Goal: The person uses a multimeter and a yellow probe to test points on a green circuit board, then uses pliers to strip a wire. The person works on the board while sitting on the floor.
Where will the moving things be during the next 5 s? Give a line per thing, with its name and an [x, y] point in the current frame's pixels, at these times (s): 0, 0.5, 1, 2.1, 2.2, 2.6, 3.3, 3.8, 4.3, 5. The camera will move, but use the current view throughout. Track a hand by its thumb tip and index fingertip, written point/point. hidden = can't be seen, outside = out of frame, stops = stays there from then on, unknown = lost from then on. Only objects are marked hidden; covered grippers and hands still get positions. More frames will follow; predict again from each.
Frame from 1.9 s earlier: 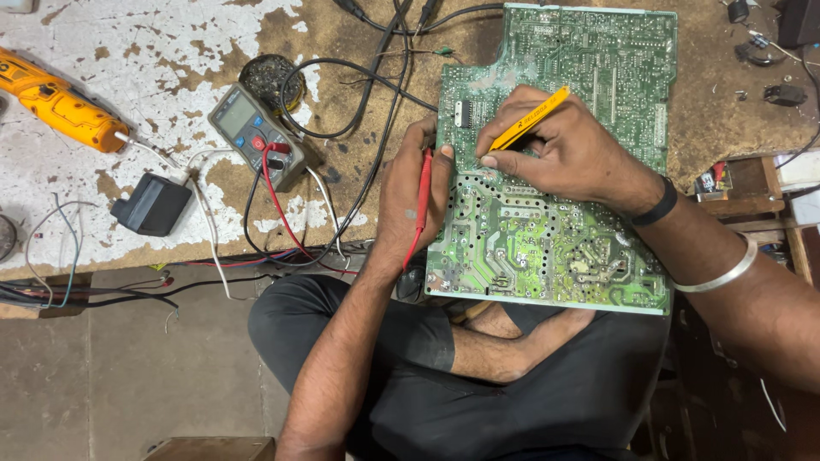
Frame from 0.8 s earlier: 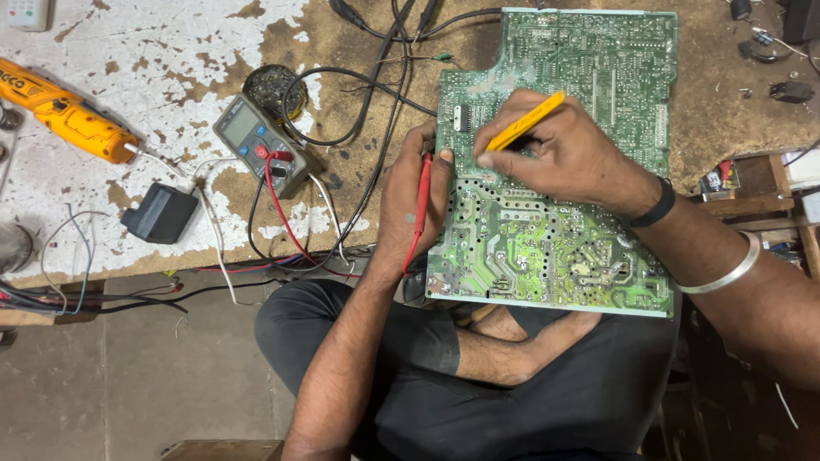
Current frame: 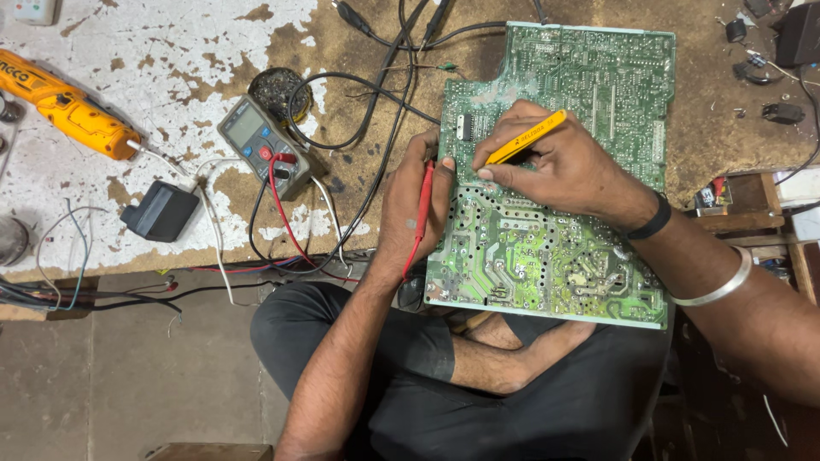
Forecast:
yellow tweezers: [525, 138] [528, 141] [526, 137] [527, 151] [532, 156] [533, 156] [534, 146] stops

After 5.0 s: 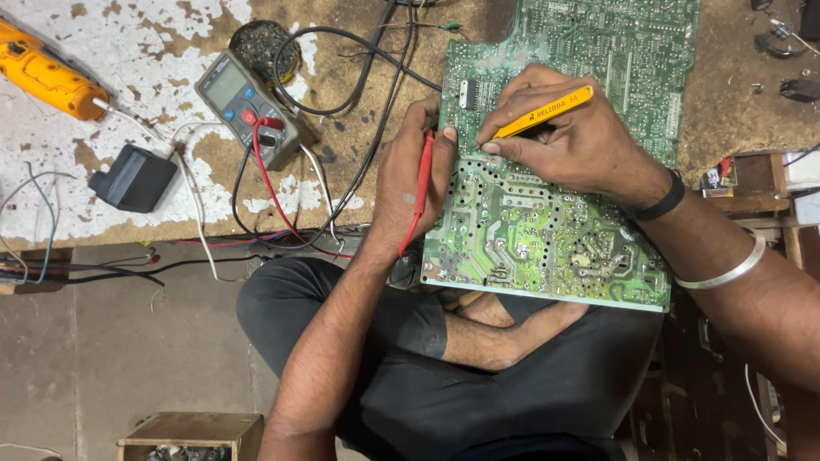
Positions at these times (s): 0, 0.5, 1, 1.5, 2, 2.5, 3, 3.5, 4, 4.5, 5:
green circuit board: [559, 150] [559, 150] [564, 146] [562, 149] [560, 150] [552, 149] [561, 152] [579, 156] [567, 142] [556, 138] [556, 138]
yellow tweezers: [542, 114] [544, 119] [631, 91] [572, 131] [560, 142] [558, 143] [558, 148] [774, 234] [715, 222] [597, 265] hidden
right hand: [495, 153]/[486, 137] [497, 158]/[489, 141] [551, 118]/[554, 99] [518, 147]/[510, 138] [508, 157]/[500, 146] [505, 157]/[498, 146] [504, 164]/[496, 156] [711, 219]/[731, 190] [668, 219]/[666, 209] [589, 248]/[594, 225] [573, 200]/[578, 175]

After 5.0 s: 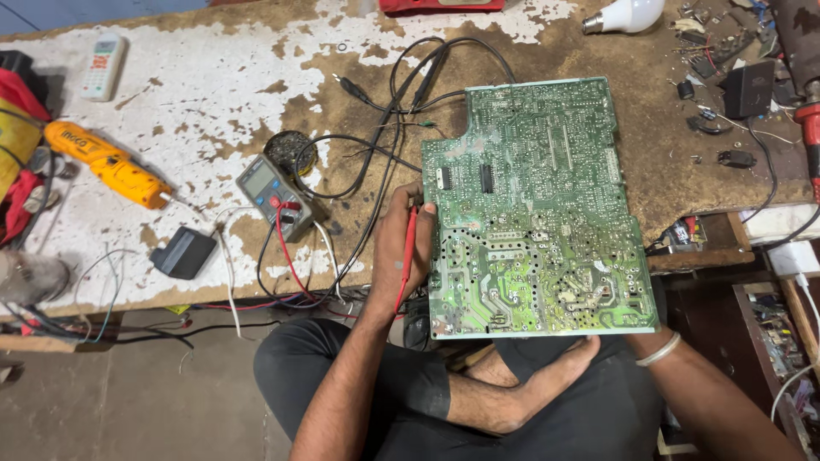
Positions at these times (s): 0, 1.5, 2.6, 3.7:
green circuit board: [534, 213] [530, 209] [537, 201] [497, 214]
yellow tweezers: hidden hidden [542, 130] [519, 135]
red multimeter probe: [410, 245] [409, 240] [416, 236] [379, 229]
left hand: [426, 204]/[425, 192] [427, 199]/[426, 187] [433, 196]/[433, 183] [416, 196]/[409, 185]
right hand: [564, 269]/[566, 246] [579, 299]/[578, 278] [504, 141]/[492, 140] [495, 154]/[487, 143]

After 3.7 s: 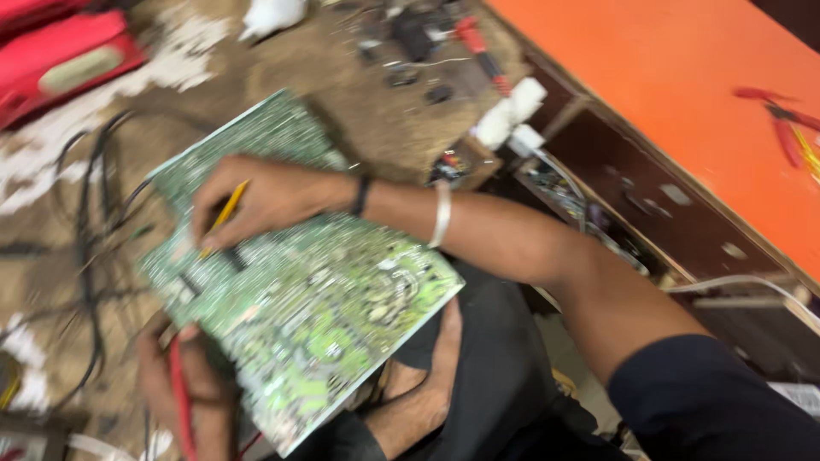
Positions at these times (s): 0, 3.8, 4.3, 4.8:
green circuit board: [292, 273] hidden hidden [315, 251]

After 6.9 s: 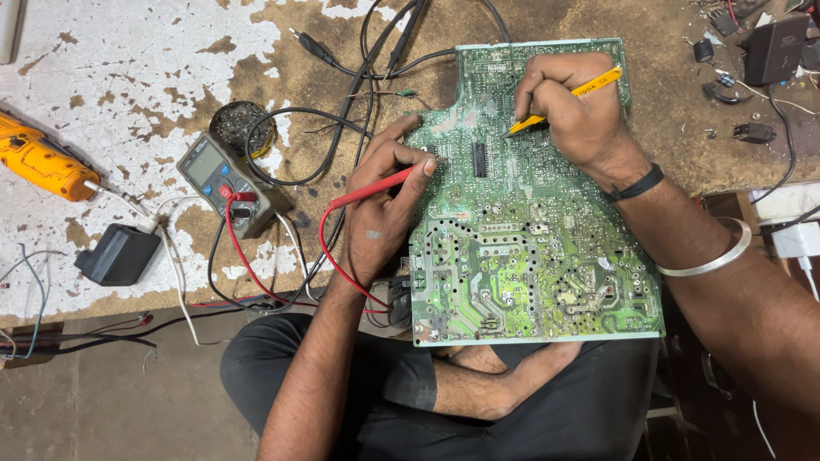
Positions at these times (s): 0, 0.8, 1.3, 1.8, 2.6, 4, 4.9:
yellow tweezers: [565, 101] [565, 90] [568, 98] [562, 82] [564, 92] [561, 90] [554, 83]
right hand: [543, 89]/[523, 111] [542, 77]/[514, 83] [529, 88]/[520, 83] [495, 100]/[497, 34] [525, 63]/[487, 65] [537, 70]/[503, 96] [536, 55]/[503, 93]

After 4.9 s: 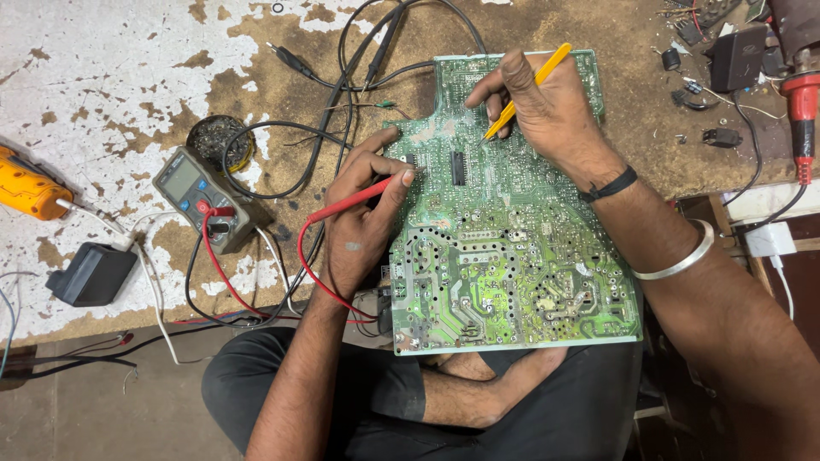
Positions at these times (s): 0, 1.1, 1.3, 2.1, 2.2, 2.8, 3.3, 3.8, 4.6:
green circuit board: [514, 206] [514, 208] [514, 209] [507, 210] [509, 211] [506, 199] [511, 197] [513, 191] [513, 189]
yellow tweezers: [528, 91] [459, 101] [467, 80] [505, 73] hidden hidden hidden [482, 118] [482, 111]
red multimeter probe: [355, 199] [350, 192] [351, 191] [352, 182] [348, 186] [351, 190] [352, 187] [356, 187] [360, 184]
right hand: [509, 64]/[480, 101] [426, 99]/[457, 134] [429, 83]/[471, 124] [503, 14]/[512, 90] [497, 27]/[514, 92] [474, 55]/[490, 105] [479, 46]/[498, 98] [481, 24]/[500, 67] [472, 21]/[498, 59]

